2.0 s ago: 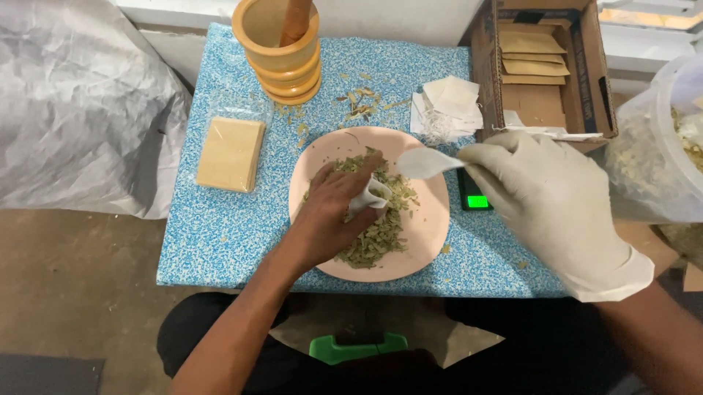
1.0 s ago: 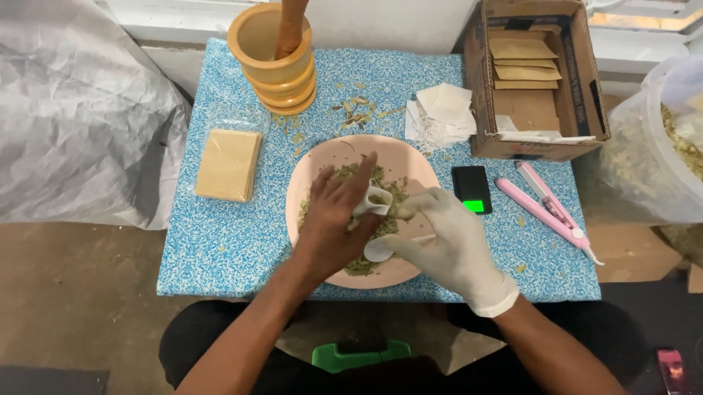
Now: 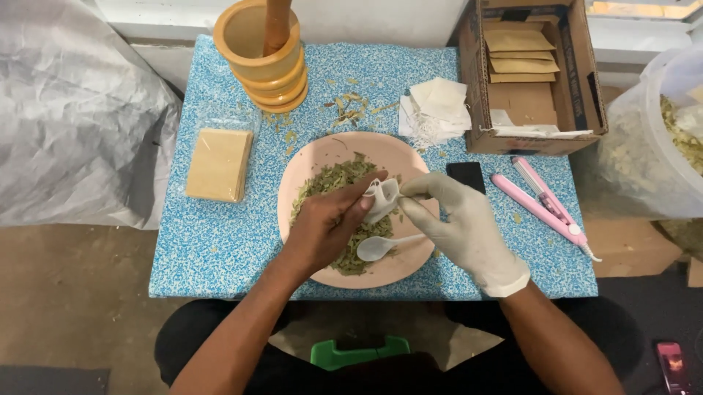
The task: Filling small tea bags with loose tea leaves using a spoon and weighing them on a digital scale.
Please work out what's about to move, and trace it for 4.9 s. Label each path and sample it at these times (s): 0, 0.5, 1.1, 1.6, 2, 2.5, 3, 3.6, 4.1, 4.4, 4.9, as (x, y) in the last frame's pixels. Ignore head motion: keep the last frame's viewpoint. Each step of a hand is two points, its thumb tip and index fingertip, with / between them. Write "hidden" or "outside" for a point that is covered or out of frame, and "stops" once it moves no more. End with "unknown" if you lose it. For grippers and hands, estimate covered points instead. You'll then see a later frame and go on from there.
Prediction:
white plastic spoon: (389, 245) (389, 245) (388, 246) (433, 213) (405, 224) (412, 219) (444, 190) (419, 193) (396, 187) (396, 175) (425, 211)
white drawstring tea bag: (381, 200) (377, 196) (321, 158) (325, 165) (340, 171) (354, 191) (369, 212) (373, 214) (364, 200) (360, 197) (324, 172)
left hand: (370, 203)/(381, 176) (371, 203)/(368, 181) (315, 157)/(320, 155) (317, 164)/(314, 156) (326, 172)/(337, 166) (341, 182)/(353, 181) (358, 204)/(358, 219) (388, 250)/(393, 186) (369, 216)/(370, 173) (371, 217)/(377, 183) (349, 187)/(351, 168)
right hand: (397, 199)/(396, 190) (402, 196)/(398, 190) (415, 244)/(416, 243) (472, 200)/(463, 207) (427, 216)/(434, 226) (434, 215)/(429, 214) (487, 190)/(467, 176) (467, 193)/(440, 180) (489, 173)/(454, 192) (491, 180)/(474, 201) (454, 214)/(447, 202)

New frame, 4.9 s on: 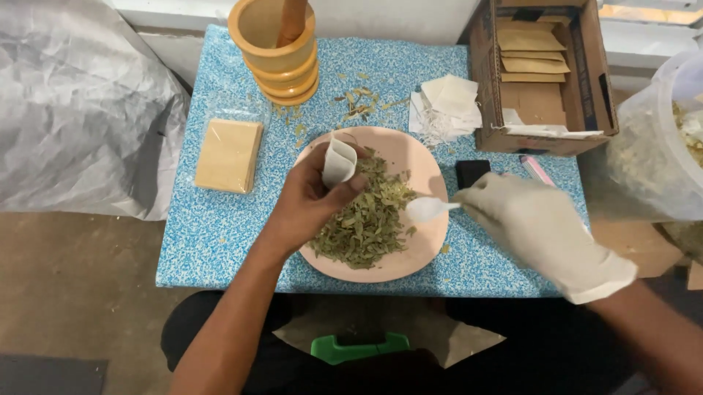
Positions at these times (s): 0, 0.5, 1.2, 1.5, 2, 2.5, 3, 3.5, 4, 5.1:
white plastic spoon: (436, 206) (410, 227) (445, 180) (423, 177) (419, 187) (443, 172) (408, 186) (432, 189) (426, 185) (435, 177)
white drawstring tea bag: (338, 163) (343, 166) (348, 174) (348, 177) (356, 184) (371, 196) (376, 202) (333, 160) (339, 163) (375, 198)
left hand: (363, 179)/(365, 160) (365, 181)/(365, 151) (368, 198)/(370, 165) (370, 203)/(370, 163) (375, 210)/(372, 165) (383, 220)/(376, 173) (391, 219)/(384, 181) (353, 176)/(348, 150) (357, 183)/(353, 152) (386, 218)/(384, 180)
right hand: (464, 209)/(458, 198) (430, 225)/(427, 225) (473, 183)/(466, 178) (449, 178)/(444, 179) (446, 187)/(441, 181) (489, 172)/(467, 156) (495, 152)/(477, 187) (468, 190)/(457, 184) (457, 180)/(447, 184) (485, 176)/(469, 166)

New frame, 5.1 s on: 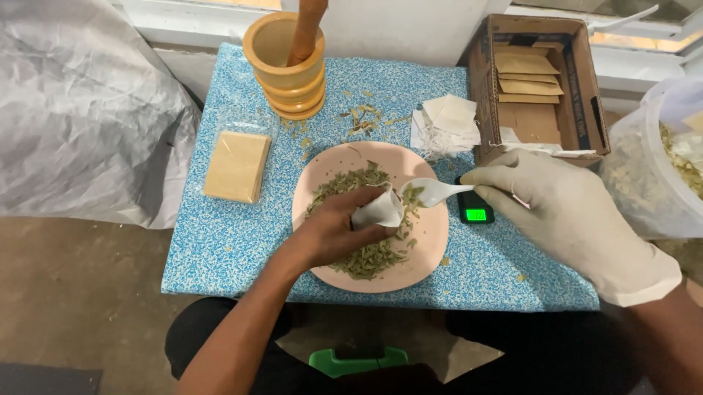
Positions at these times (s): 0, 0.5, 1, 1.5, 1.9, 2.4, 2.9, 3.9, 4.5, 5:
white plastic spoon: (438, 191) (417, 184) (422, 204) (405, 222) stops
white drawstring tea bag: (379, 211) (376, 212) (367, 206) (375, 208) (381, 212) (376, 210) (357, 192) (376, 192) (388, 207) (389, 212)
left hand: (390, 231)/(388, 194) (391, 228)/(393, 204) (377, 219)/(383, 186) (376, 219)/(386, 187) (380, 223)/(389, 189) (380, 221)/(385, 187) (364, 212)/(360, 171) (383, 193)/(385, 171) (388, 211)/(401, 187) (389, 222)/(403, 205)
right hand: (484, 192)/(469, 182) (510, 190)/(489, 199) (449, 212)/(445, 203) (415, 218)/(415, 207) (400, 217)/(397, 197) (413, 193)/(413, 185) (411, 184)/(410, 178) (388, 203)/(400, 187) (411, 203)/(406, 177) (399, 204)/(393, 195)

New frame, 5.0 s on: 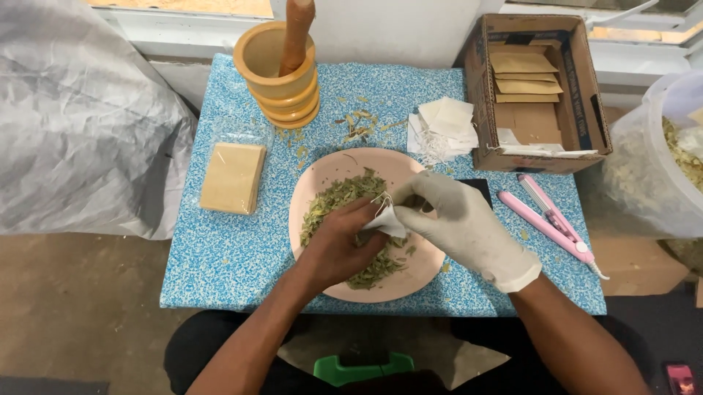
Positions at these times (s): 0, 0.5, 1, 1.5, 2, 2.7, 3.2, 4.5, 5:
white drawstring tea bag: (384, 221) (374, 218) (347, 193) (337, 186) (377, 203) (406, 202) (393, 196) (482, 186) (482, 186)
left hand: (385, 230)/(399, 213) (367, 225)/(383, 210) (354, 212)/(354, 174) (353, 204)/(344, 169) (390, 215)/(384, 185) (382, 204)/(390, 187) (373, 191)/(377, 188) (339, 175)/(345, 166) (354, 182)/(363, 179)
right hand: (394, 212)/(388, 202) (404, 178)/(401, 167) (379, 115)/(377, 115) (395, 105)/(392, 114) (390, 224)/(393, 203) (426, 207)/(425, 194) (408, 220)/(412, 196) (676, 148)/(648, 143) (593, 164)/(578, 156)

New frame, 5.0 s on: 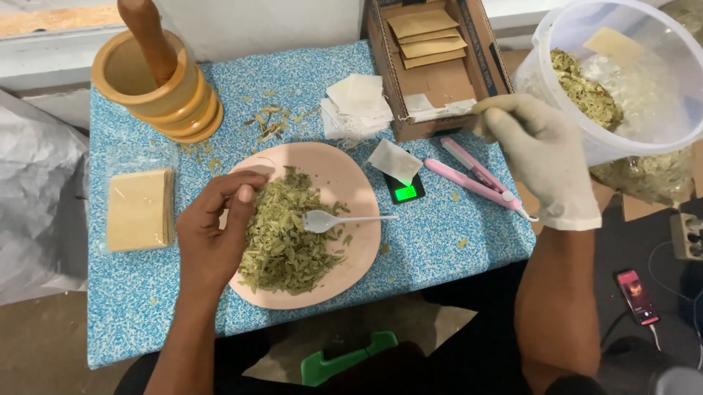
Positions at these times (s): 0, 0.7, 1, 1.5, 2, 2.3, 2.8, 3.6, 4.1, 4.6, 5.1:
white drawstring tea bag: (394, 161) (379, 156) (380, 151) (314, 200) (273, 211) (285, 222) (289, 217) (296, 222) (294, 226) (291, 226) (266, 222)
left hand: (248, 191)/(262, 184) (238, 185)/(255, 176) (237, 187)/(255, 175) (332, 232)/(300, 169) (283, 228)/(273, 175) (290, 231)/(284, 177) (279, 218)/(282, 209) (278, 211)/(290, 205) (282, 217)/(294, 212) (298, 243)/(306, 213) (279, 228)/(283, 196)
right hand: (488, 117)/(473, 112) (385, 181)/(395, 155) (390, 166)/(400, 164) (342, 198)/(346, 190) (318, 216)/(307, 181) (331, 217)/(325, 198) (334, 207)/(330, 199) (334, 204)/(336, 200) (326, 228)/(328, 214) (326, 217)/(335, 203) (362, 227)/(365, 212)

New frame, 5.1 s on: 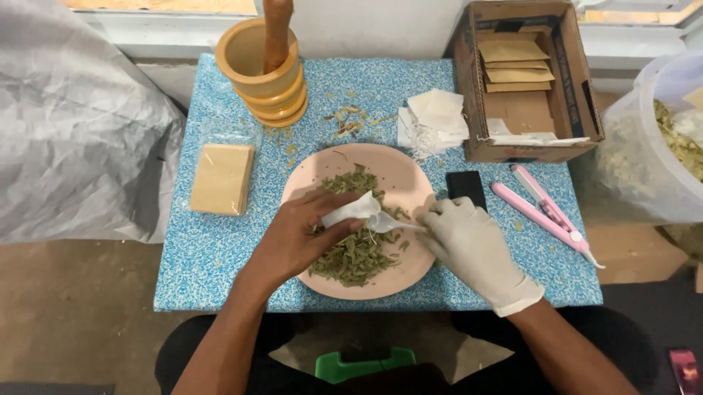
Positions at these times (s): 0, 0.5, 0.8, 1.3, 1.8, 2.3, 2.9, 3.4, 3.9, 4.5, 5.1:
white plastic spoon: (395, 224) (405, 204) (413, 203) (398, 221) (388, 226) (403, 213) (391, 228) (396, 229) (403, 231) stops
white drawstring tea bag: (353, 211) (350, 213) (351, 210) (354, 225) (361, 223) (352, 212) (351, 191) (399, 219) (478, 173) (463, 199) (463, 199)
left hand: (356, 219)/(364, 190) (354, 223)/(360, 191) (353, 222)/(359, 190) (371, 250)/(370, 171) (344, 242)/(379, 180) (334, 229)/(361, 185) (339, 208)/(352, 168) (387, 230)/(410, 207) (328, 185)/(319, 138) (315, 183)/(300, 134) (311, 194)/(312, 170)
right hand: (420, 236)/(424, 223) (436, 214)/(436, 204) (453, 212)/(449, 198) (427, 224)/(416, 216) (414, 231)/(409, 225) (437, 220)/(430, 217) (419, 237)/(419, 229) (413, 235)/(412, 189) (479, 169)/(497, 178) (576, 133)/(558, 119) (503, 186)/(496, 162)

